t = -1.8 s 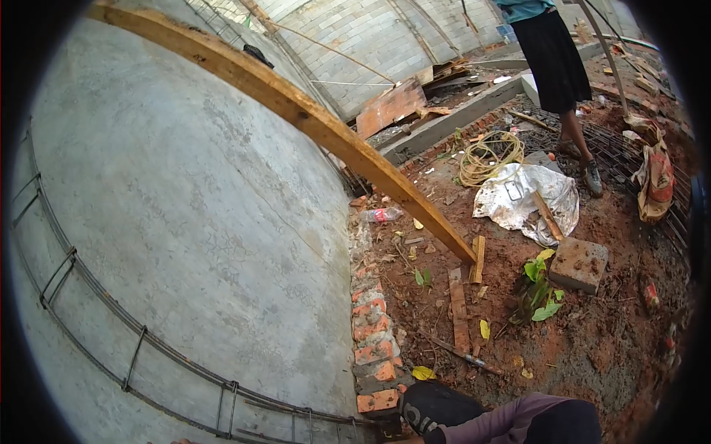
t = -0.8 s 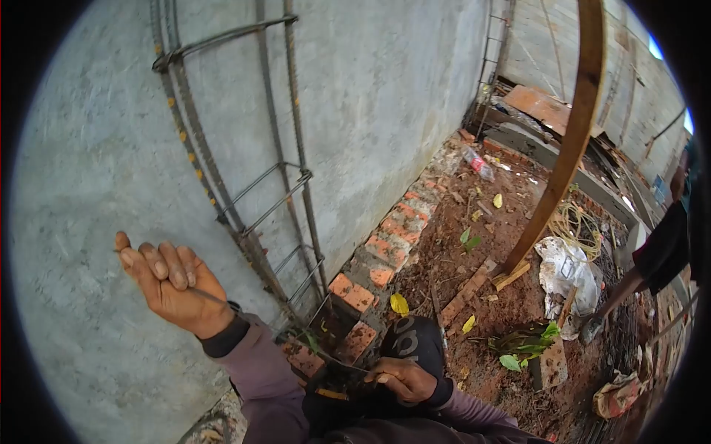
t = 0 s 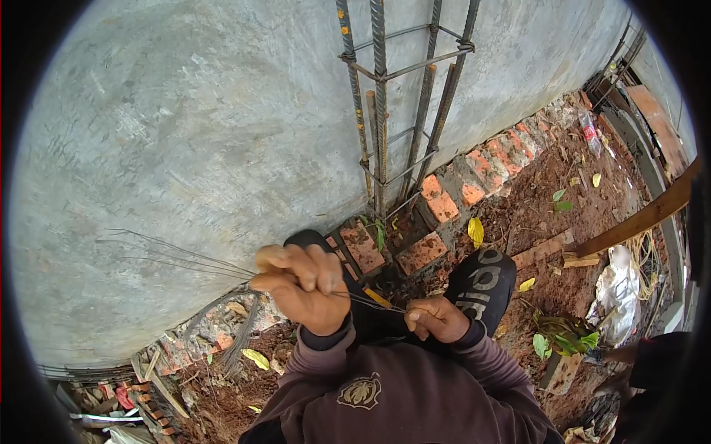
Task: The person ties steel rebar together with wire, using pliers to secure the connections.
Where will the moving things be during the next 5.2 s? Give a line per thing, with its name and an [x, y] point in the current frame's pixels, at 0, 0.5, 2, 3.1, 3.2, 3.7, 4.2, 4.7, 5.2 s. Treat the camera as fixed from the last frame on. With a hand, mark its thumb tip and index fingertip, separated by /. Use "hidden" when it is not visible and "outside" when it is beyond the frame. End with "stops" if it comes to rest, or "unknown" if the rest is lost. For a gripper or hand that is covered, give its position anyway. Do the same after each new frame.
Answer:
thin steel tie wire strands: [261, 275] [283, 302] [301, 263] [356, 208] [351, 208] [356, 200] [365, 196] [360, 184] [384, 187]
left hand: [250, 290]/[283, 265] [155, 276]/[166, 246] [243, 217]/[269, 228] [356, 180]/[360, 170] [354, 171]/[369, 164] [361, 163]/[384, 161] [364, 170]/[379, 165] [362, 171]/[381, 168] [364, 163]/[380, 154]
right hand: [414, 308]/[416, 326] [431, 331]/[416, 330] [336, 285]/[325, 266] [355, 236]/[360, 216] [355, 232]/[360, 212] [354, 223]/[362, 200] [349, 209]/[357, 193] [351, 184]/[357, 180] [407, 193]/[404, 189]

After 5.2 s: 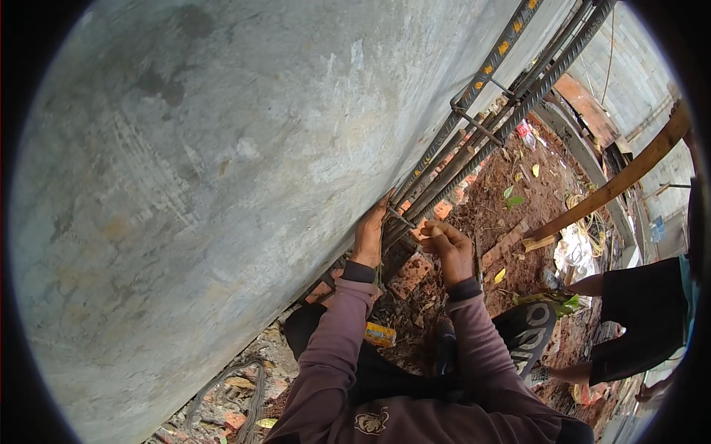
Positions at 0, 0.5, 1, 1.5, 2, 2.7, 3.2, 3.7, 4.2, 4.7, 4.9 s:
thin steel tie wire strands: [407, 225] [394, 208] [395, 208] [391, 220] [397, 216] [397, 221] [393, 214] [388, 215] [388, 222] [387, 228] [384, 222]
left hand: [382, 203]/[392, 192] [380, 201]/[393, 198] [378, 200]/[389, 198] [375, 216]/[379, 208] [380, 212]/[380, 200] [375, 213]/[379, 195] [378, 215]/[380, 203] [375, 220]/[375, 207] [385, 229]/[376, 214] stops
right hand: [435, 229]/[427, 224] [405, 195]/[398, 189] [411, 195]/[408, 194] [415, 211]/[415, 207] [424, 215]/[420, 212] [421, 214]/[408, 199] [406, 213]/[402, 203] [407, 209]/[405, 202] [404, 218]/[399, 210] [404, 254]/[402, 232] [404, 242]/[393, 220]

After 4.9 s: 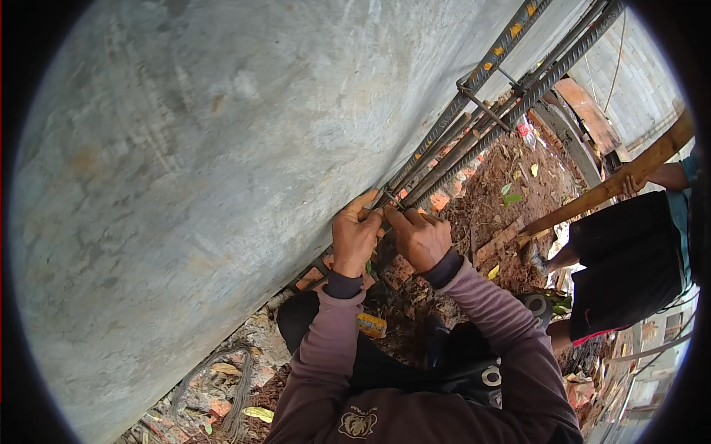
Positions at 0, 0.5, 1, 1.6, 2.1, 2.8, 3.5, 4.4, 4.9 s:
thin steel tie wire strands: [382, 206] [379, 206] [382, 198] [385, 197] [370, 197] [382, 191] stops
left hand: [379, 211]/[375, 193] [367, 211]/[369, 198] [372, 199]/[379, 183] [381, 191]/[389, 178] [383, 202]/[386, 188] [382, 190]/[383, 183] [375, 200]/[375, 191] [377, 190]/[376, 185] [375, 190]/[373, 183]
right hand: [401, 228]/[392, 204] [398, 226]/[391, 212] [386, 226]/[376, 214] [378, 232]/[364, 220] [375, 193]/[365, 190] [430, 200]/[423, 192] [410, 178]/[401, 171] [413, 167]/[401, 167] [409, 159]/[395, 168]

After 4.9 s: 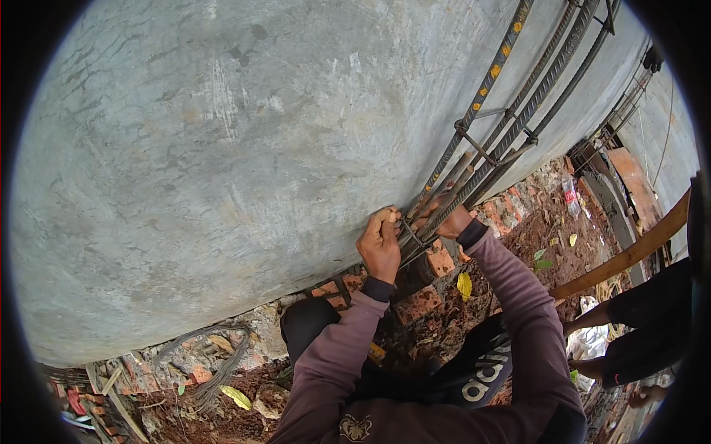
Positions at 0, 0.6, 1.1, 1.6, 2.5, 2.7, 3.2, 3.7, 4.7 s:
left hand: [392, 215]/[393, 209] [400, 213]/[398, 205] [408, 222]/[408, 205] [390, 231]/[395, 217] [394, 226]/[400, 216] [393, 221]/[397, 213] [394, 224]/[399, 213] [398, 222]/[406, 210] [398, 217]/[409, 212]
right hand: [429, 195]/[416, 201] [417, 223]/[414, 201] [420, 218]/[423, 193] [430, 218]/[435, 210] [427, 216]/[421, 203] [428, 218]/[421, 200] [432, 206]/[422, 201] [425, 204]/[417, 206] [429, 209]/[422, 197]

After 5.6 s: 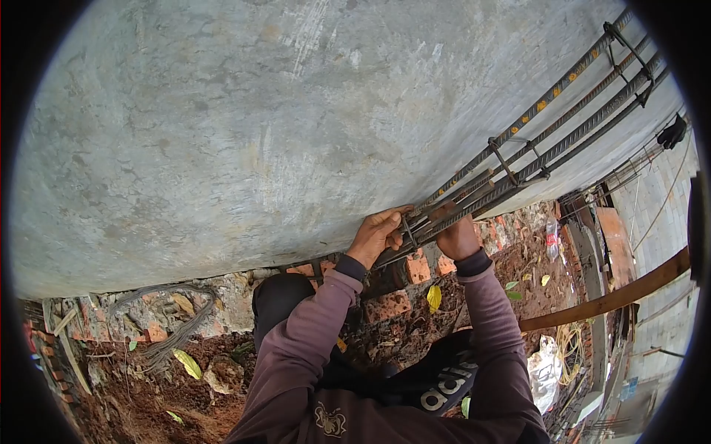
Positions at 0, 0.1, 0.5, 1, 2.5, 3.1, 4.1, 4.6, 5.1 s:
thin steel tie wire strands: [407, 214] [406, 216] [405, 216] [404, 219] [417, 219] [403, 220] [388, 228] stops
left hand: [400, 215]/[409, 209] [400, 220]/[409, 211] [396, 219]/[405, 210] [397, 223]/[403, 210] [415, 226]/[415, 217] [400, 215]/[393, 222] [376, 227]/[382, 225] [365, 224]/[373, 228] [377, 230]/[388, 231]
right hand: [438, 223]/[431, 210] [435, 223]/[429, 212] [436, 222]/[433, 217] [441, 226]/[447, 231] [428, 229]/[422, 224] [431, 223]/[432, 217] [398, 225]/[386, 235] [397, 225]/[390, 240] [390, 226]/[383, 231]

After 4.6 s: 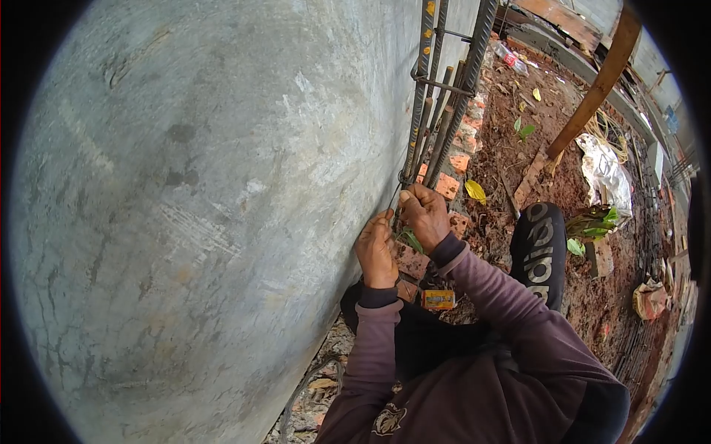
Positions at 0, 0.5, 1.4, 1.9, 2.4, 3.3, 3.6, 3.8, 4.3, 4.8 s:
thin steel tie wire strands: [394, 198] [400, 198] [406, 194] [409, 191] [410, 203] [413, 204] [411, 200] [412, 195] [422, 189] [428, 190]
long-handled pliers with orange bands: hidden hidden hidden hidden hidden [410, 239] [395, 229] [404, 231] [454, 227] [464, 213]
left hand: [381, 217]/[388, 211] [395, 216]/[401, 206] [415, 232]/[413, 210] [408, 239]/[407, 219] [404, 244]/[405, 221] [406, 244]/[406, 225] [403, 244]/[403, 225] [405, 247]/[404, 228] [423, 151]/[412, 140] [416, 158]/[403, 165]
right hand: [403, 195]/[410, 210] [399, 198]/[398, 205] [400, 204]/[390, 195] [411, 190]/[400, 199] [386, 292]/[377, 286] [394, 273]/[390, 245] [384, 268]/[380, 248] [393, 268]/[386, 258] [463, 262]/[465, 260] [485, 248]/[477, 239]

